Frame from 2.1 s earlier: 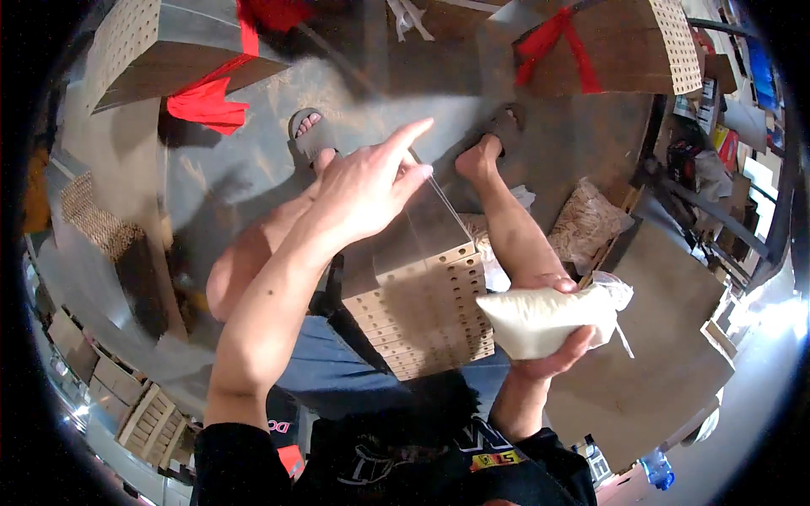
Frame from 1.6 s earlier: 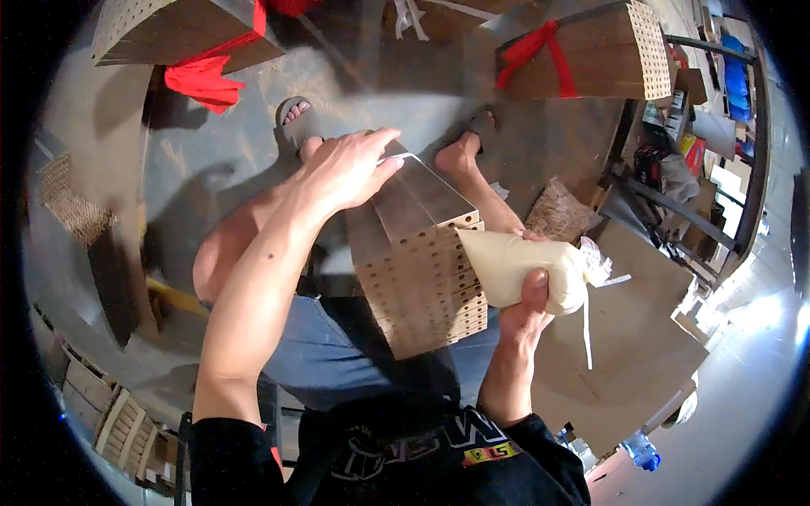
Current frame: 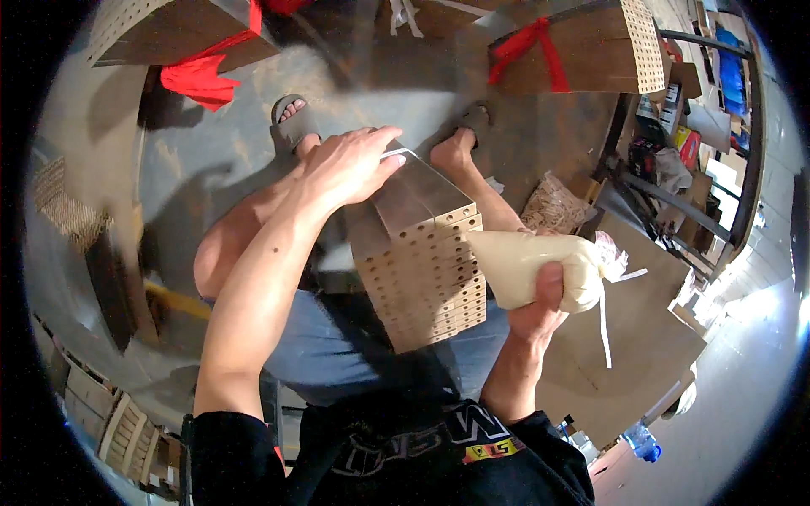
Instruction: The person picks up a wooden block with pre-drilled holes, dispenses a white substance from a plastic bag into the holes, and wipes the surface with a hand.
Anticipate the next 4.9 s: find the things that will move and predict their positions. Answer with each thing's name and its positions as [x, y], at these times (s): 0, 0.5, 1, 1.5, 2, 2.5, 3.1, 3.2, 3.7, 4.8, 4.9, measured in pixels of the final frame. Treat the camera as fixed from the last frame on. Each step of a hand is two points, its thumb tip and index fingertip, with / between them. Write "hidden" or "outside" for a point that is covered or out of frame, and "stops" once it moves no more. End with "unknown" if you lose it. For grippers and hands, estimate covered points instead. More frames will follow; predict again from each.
plastic piping bag of white glue: [539, 268] [493, 259] [482, 272] [487, 287] [466, 282] [454, 296] [497, 298] [486, 290] [482, 283] [522, 271] [521, 269]
right hand: [544, 262]/[540, 235] [477, 254]/[489, 234] [488, 272]/[484, 245] [466, 285]/[479, 251] [460, 282]/[464, 256] [449, 299]/[450, 269] [483, 300]/[489, 264] [479, 289]/[488, 257] [476, 280]/[489, 256] [513, 261]/[528, 245] [509, 256]/[526, 242]

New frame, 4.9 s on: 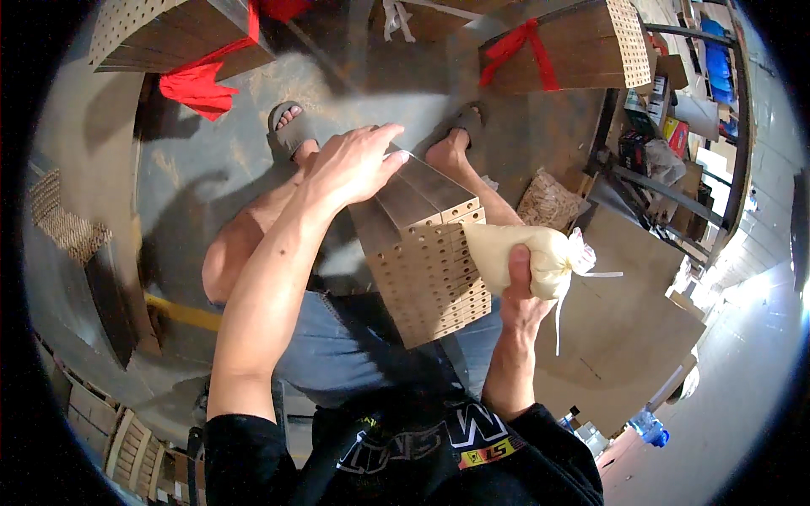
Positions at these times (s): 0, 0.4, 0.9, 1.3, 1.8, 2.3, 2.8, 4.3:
plastic piping bag of white glue: [525, 258] [544, 263] [534, 251] [538, 261] [537, 272] [524, 269] [507, 277] [476, 283]
right hand: [514, 246]/[528, 233] [540, 250]/[545, 238] [531, 236]/[541, 228] [533, 246]/[545, 236] [528, 260]/[535, 248] [517, 256]/[530, 245] [510, 267]/[509, 250] [480, 279]/[477, 254]

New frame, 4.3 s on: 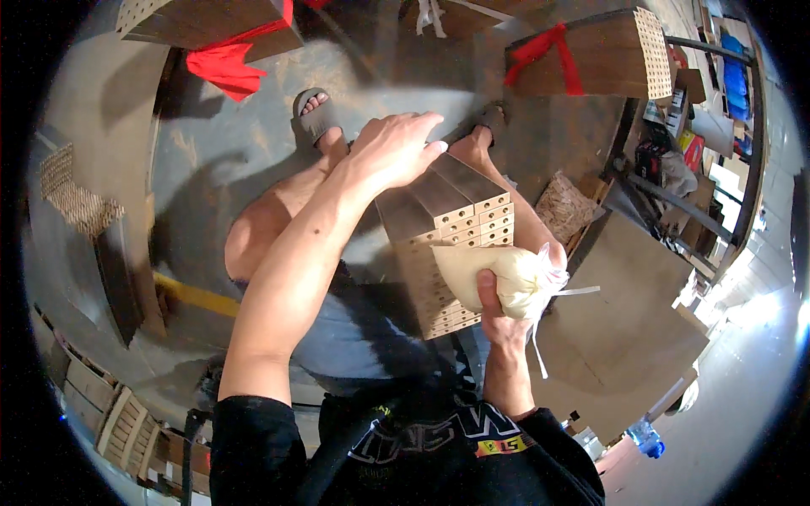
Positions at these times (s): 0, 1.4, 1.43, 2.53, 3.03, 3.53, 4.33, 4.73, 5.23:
bundle of drilled wooden slats with white tie: [442, 235] [447, 236] [446, 234] [451, 256] [451, 256] [445, 250] [440, 246] [442, 243] [440, 232]
plastic piping bag of white glue: [497, 277] [550, 331] [550, 337] [559, 367] [559, 331] [513, 288] [497, 275] [507, 289] [483, 277]
left hand: [440, 144]/[434, 117] [425, 140]/[421, 117] [421, 141]/[417, 119] [284, 310]/[278, 291] [373, 224]/[372, 204] [396, 198]/[408, 188] [378, 175]/[398, 178] stops
right hand: [502, 273]/[499, 249] [592, 304]/[565, 286] [593, 312]/[563, 290] [585, 357]/[581, 346] [587, 336]/[569, 297] [495, 284]/[504, 267] [474, 267]/[496, 247] [489, 280]/[503, 263] [465, 273]/[484, 249]

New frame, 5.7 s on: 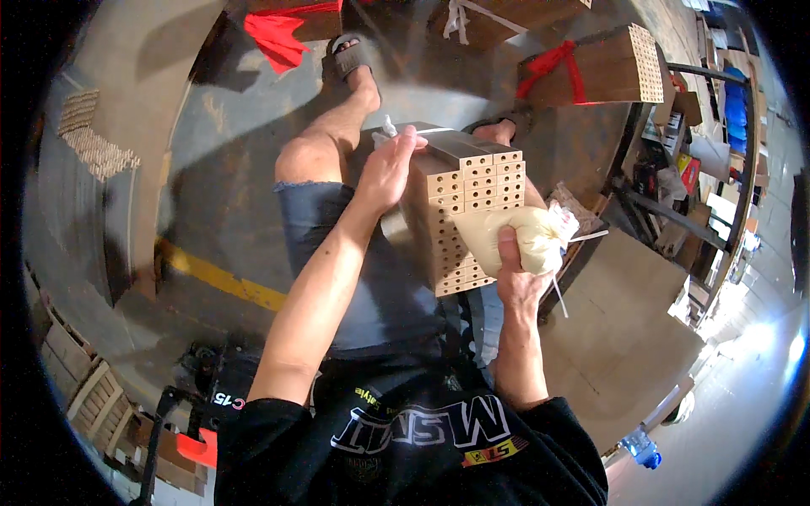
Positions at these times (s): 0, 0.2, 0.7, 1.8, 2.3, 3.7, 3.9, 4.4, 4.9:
plastic piping bag of white glue: [514, 239] [503, 234] [510, 241] [508, 240] [508, 250] [497, 253] [514, 258] [507, 248] [506, 257]
right hand: [499, 228]/[513, 214] [490, 223]/[501, 216] [495, 228]/[508, 221] [497, 227]/[509, 222] [499, 237]/[508, 228] [483, 244]/[499, 233] [501, 246]/[511, 237] [498, 238]/[510, 230] [501, 246]/[511, 239]

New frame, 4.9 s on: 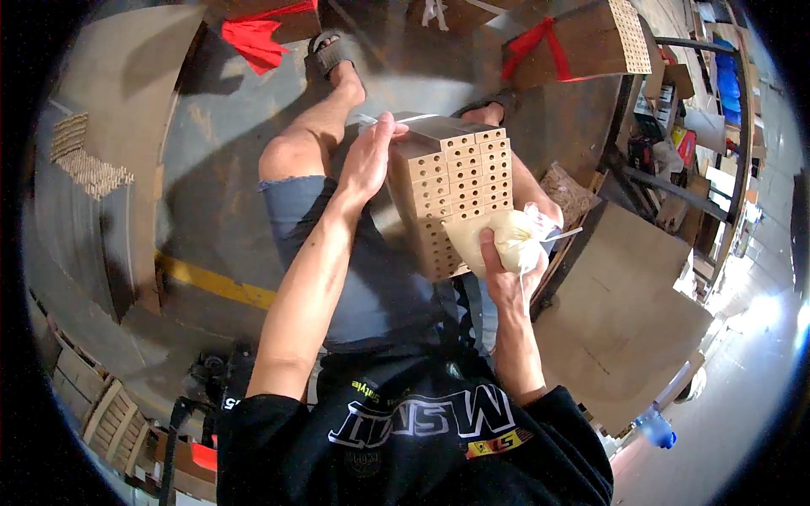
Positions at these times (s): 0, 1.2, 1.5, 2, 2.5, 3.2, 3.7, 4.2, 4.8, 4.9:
plastic piping bag of white glue: [497, 239] [486, 250] [489, 254] [498, 259] [496, 249] [497, 258] [491, 265] [484, 258] [485, 268] [484, 267]
right hand: [490, 228]/[501, 220] [473, 241]/[485, 231] [478, 243]/[491, 233] [494, 246]/[499, 241] [490, 239]/[500, 231] [498, 247]/[501, 240] [481, 254]/[491, 246] [476, 251]/[486, 242] [477, 259]/[487, 252] [475, 261]/[485, 253]

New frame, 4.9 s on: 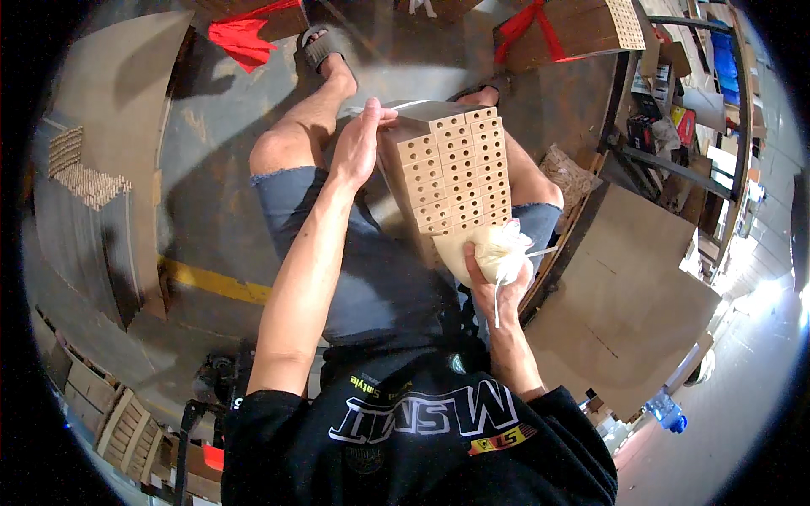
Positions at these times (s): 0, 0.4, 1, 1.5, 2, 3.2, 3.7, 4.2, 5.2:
plastic piping bag of white glue: [483, 252] [503, 259] [494, 250] [564, 289] [591, 306] [498, 251] [499, 253] [504, 259] [499, 265]
left hand: [369, 98]/[394, 114] [368, 98]/[393, 116] [367, 99]/[392, 116] [356, 106]/[378, 113] [417, 118]/[408, 98] [317, 139]/[303, 127] [312, 134]/[301, 131] [308, 133]/[296, 131] [306, 133]/[294, 133]
right hand: [474, 245]/[484, 237] [492, 246]/[501, 240] [486, 241]/[496, 233] [607, 290]/[571, 241] [613, 313]/[606, 276] [484, 250]/[500, 229] [486, 248]/[500, 232] [489, 254]/[507, 233] [485, 259]/[496, 240]

